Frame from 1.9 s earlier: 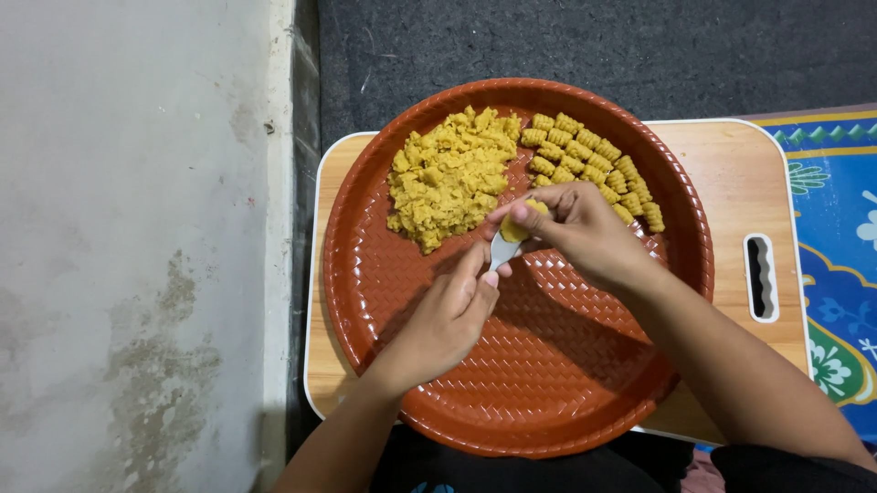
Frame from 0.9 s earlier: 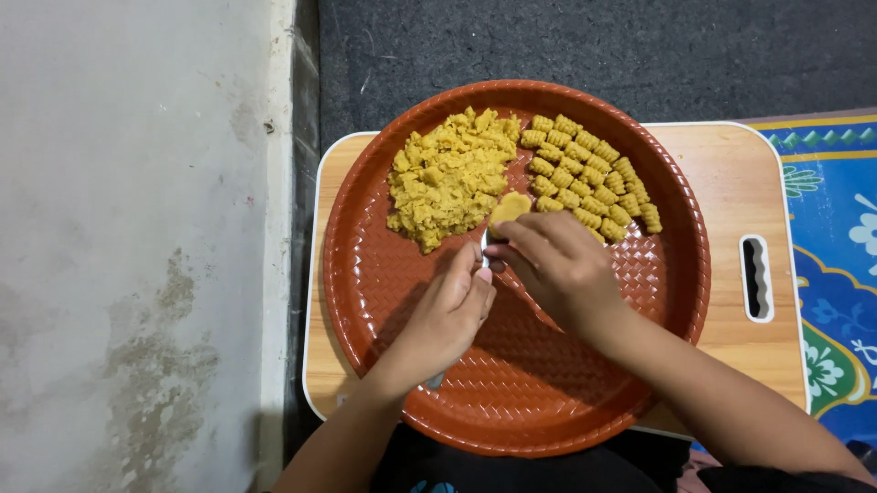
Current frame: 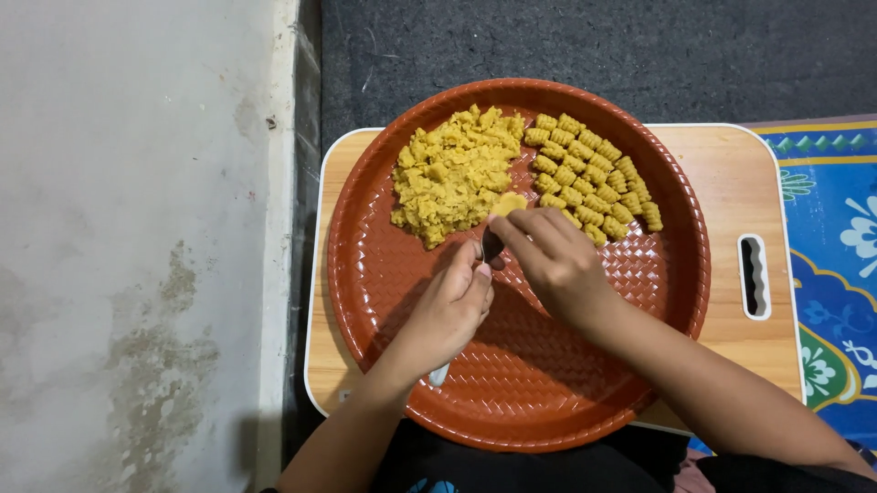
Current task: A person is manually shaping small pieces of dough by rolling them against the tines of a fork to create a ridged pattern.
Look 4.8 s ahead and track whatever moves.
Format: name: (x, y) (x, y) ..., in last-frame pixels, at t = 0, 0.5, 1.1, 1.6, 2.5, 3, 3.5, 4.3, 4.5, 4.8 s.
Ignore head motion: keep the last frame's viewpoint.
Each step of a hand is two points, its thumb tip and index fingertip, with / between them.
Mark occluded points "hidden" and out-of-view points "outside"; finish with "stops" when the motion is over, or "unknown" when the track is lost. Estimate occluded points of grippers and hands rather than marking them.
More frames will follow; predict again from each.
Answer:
metal fork: (484, 257) (483, 260) (481, 263) (481, 266) (483, 268) (474, 266) (429, 245) (380, 224) (382, 204) (403, 187)
small yellow dough piece: (508, 207) (505, 208) (502, 214) (501, 216) (510, 218) (573, 192) (666, 224) hidden hidden hidden
left hand: (482, 270)/(506, 268) (480, 271)/(500, 271) (480, 272)/(500, 272) (480, 276)/(500, 274) (478, 276)/(503, 272) (468, 280)/(489, 278) (414, 253)/(428, 260) (367, 237)/(377, 242) (368, 223)/(367, 216) (394, 189)/(391, 183)
right hand: (505, 226)/(497, 227) (508, 215)/(499, 215) (497, 224)/(492, 222) (504, 217)/(498, 214) (505, 217)/(506, 196) (570, 172)/(556, 185) (650, 234)/(657, 216) (609, 198)/(611, 183) (532, 174)/(528, 161) (491, 175)/(486, 158)

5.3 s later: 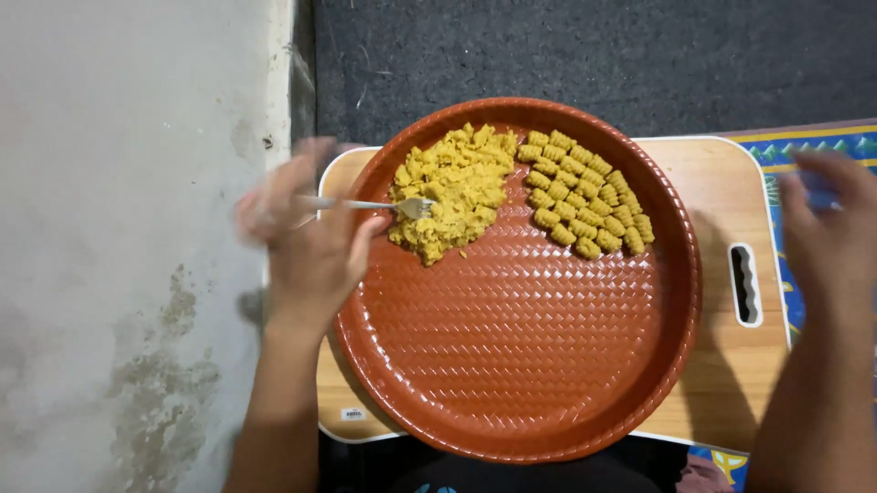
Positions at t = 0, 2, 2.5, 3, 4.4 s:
round red-brown tray: (517, 279) (629, 213) (607, 224) (552, 258) (515, 278)
wooden lap table: (724, 222) outside (861, 29) (776, 171) (721, 220)
left hand: (383, 220)/(362, 165) (283, 190)/(305, 194) (302, 211)/(329, 213) (338, 243)/(343, 237) (320, 265)/(316, 256)

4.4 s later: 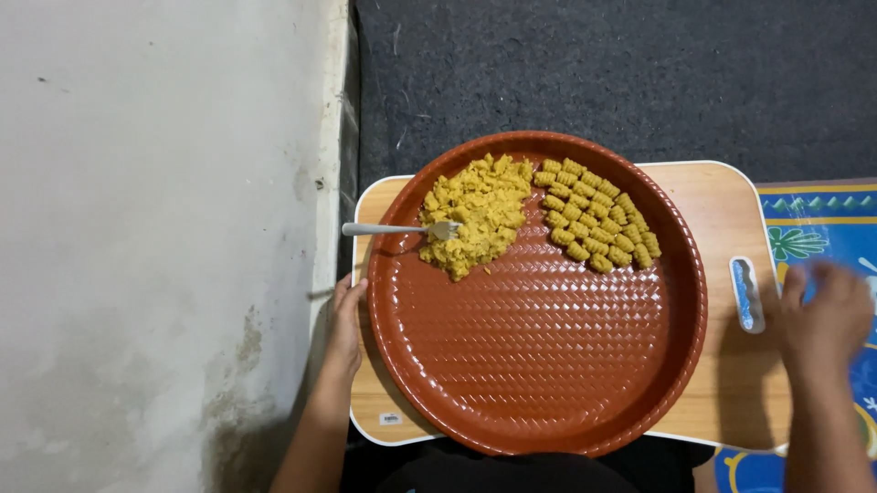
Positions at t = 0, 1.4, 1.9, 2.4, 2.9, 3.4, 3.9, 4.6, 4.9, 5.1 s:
yellow dough ball: hidden hidden hidden hidden hidden (523, 176) (521, 188) (517, 191) (511, 200) (525, 200)
wooden lap table: (721, 238) (696, 225) stops
left hand: (363, 281)/(354, 273) (413, 247)/(372, 220) (412, 218)/(403, 198) (404, 221)/(418, 210) stops
right hand: (800, 271)/(817, 268) (491, 218)/(493, 193) (503, 203)/(494, 196) (519, 181)/(506, 174) (507, 203)/(507, 198) (519, 173)/(511, 160) (519, 156)/(497, 166) (502, 177)/(488, 182) (509, 182)/(493, 181) (517, 178)/(504, 181)

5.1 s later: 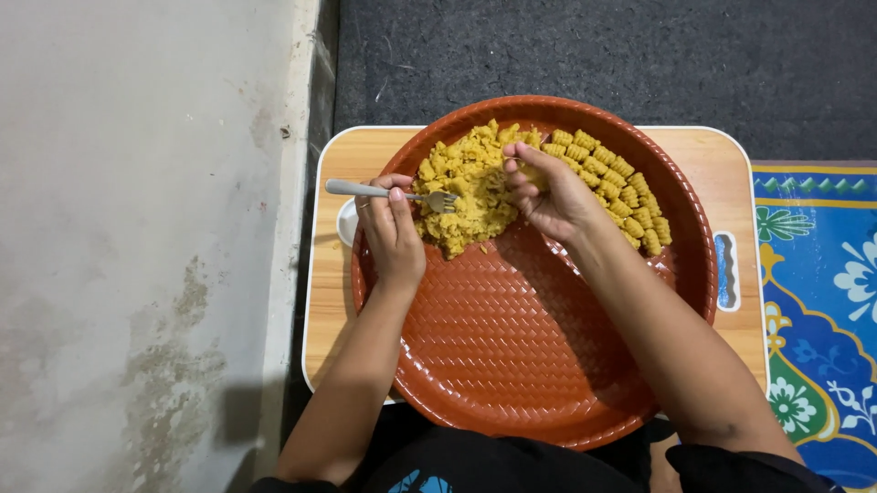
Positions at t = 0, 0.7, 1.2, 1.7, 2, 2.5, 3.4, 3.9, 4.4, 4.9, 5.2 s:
yellow dough ball: (530, 174) (522, 173) (514, 170) (506, 167) (523, 172) (525, 167) (495, 207) (491, 206) (485, 212) (487, 222) (486, 223)
left hand: (393, 191)/(412, 186) (393, 190)/(413, 186) (393, 191)/(412, 187) (394, 192)/(413, 187) (396, 192)/(401, 175) (425, 222)/(412, 200) (479, 222)/(476, 212) (475, 219)/(474, 214) (479, 222)/(474, 214) (492, 231)/(484, 221) (489, 231)/(486, 220)
right hand: (523, 148)/(509, 151) (529, 134)/(503, 149) (524, 137)/(515, 170) (518, 145)/(490, 148) (524, 148)/(512, 156) (536, 141)/(510, 156) (492, 212)/(494, 184) (495, 215)/(495, 188) (485, 221)/(482, 193) (488, 220)/(489, 216) (493, 214)/(490, 205)

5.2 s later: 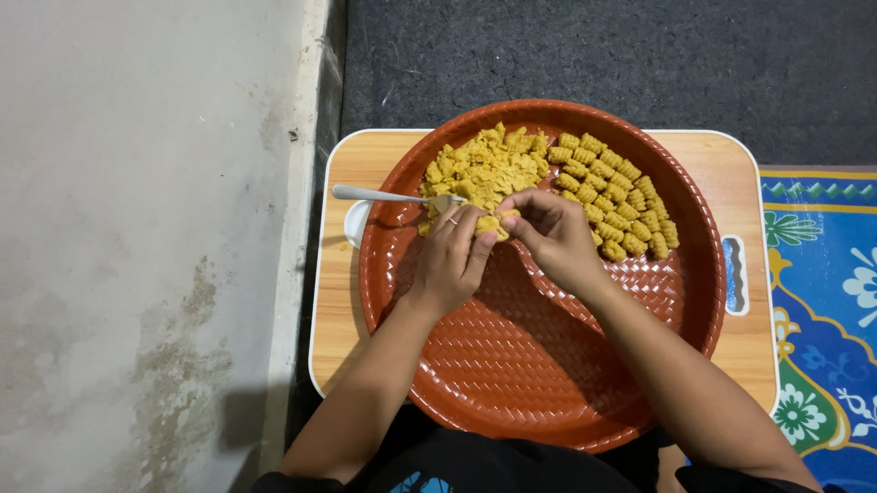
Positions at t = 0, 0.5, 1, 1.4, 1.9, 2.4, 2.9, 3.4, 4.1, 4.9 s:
yellow dough ball: (493, 225) (483, 207) (497, 218) (493, 218) (476, 206) (482, 205) (496, 214) (492, 217) (491, 215) (485, 218)
left hand: (496, 232)/(493, 221) (484, 219)/(481, 196) (506, 234)/(497, 203) (498, 231)/(493, 207) (483, 214)/(479, 187) (478, 215)/(484, 191) (490, 222)/(491, 209) (482, 216)/(483, 227) (475, 217)/(491, 232) (482, 224)/(485, 230)
right hand: (500, 216)/(497, 206) (519, 199)/(507, 185) (504, 211)/(502, 194) (510, 206)/(508, 198) (533, 187)/(521, 188) (537, 183)/(517, 174) (516, 208)/(503, 194) (487, 234)/(488, 196) (507, 211)/(502, 199) (523, 193)/(516, 187)

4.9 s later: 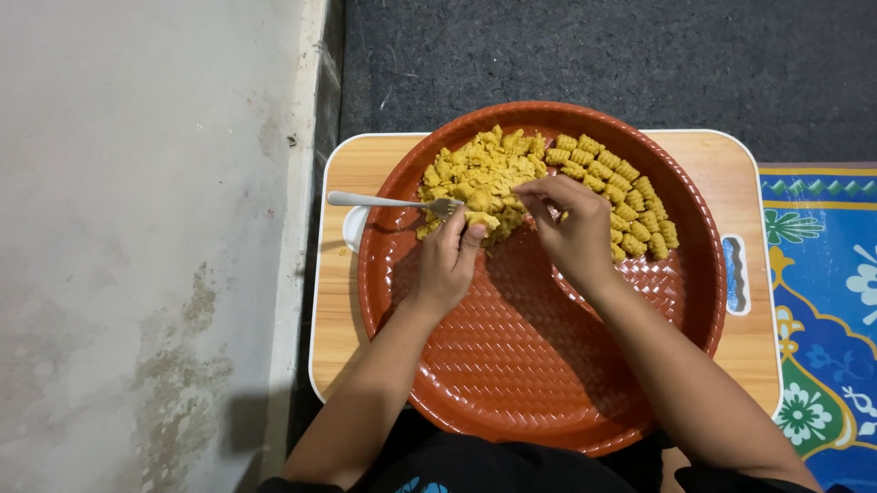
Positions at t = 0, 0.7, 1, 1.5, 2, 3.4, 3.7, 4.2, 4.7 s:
yellow dough ball: (482, 222) (486, 225) (492, 239) (492, 234) (488, 221) (491, 230) stops
left hand: (479, 228)/(483, 234) (487, 226)/(487, 248) (499, 246)/(489, 272) (487, 231)/(490, 260) (487, 228)/(490, 242) (487, 234)/(485, 255) (491, 236)/(487, 263) (479, 229)/(487, 262) (482, 232)/(495, 257)
right hand: (520, 197)/(513, 190) (502, 222)/(483, 207) (495, 250)/(494, 234) (499, 238)/(497, 224) (495, 230)/(496, 215) (521, 196)/(523, 184) (502, 221)/(483, 190) (485, 239)/(478, 218) (488, 235)/(483, 226)

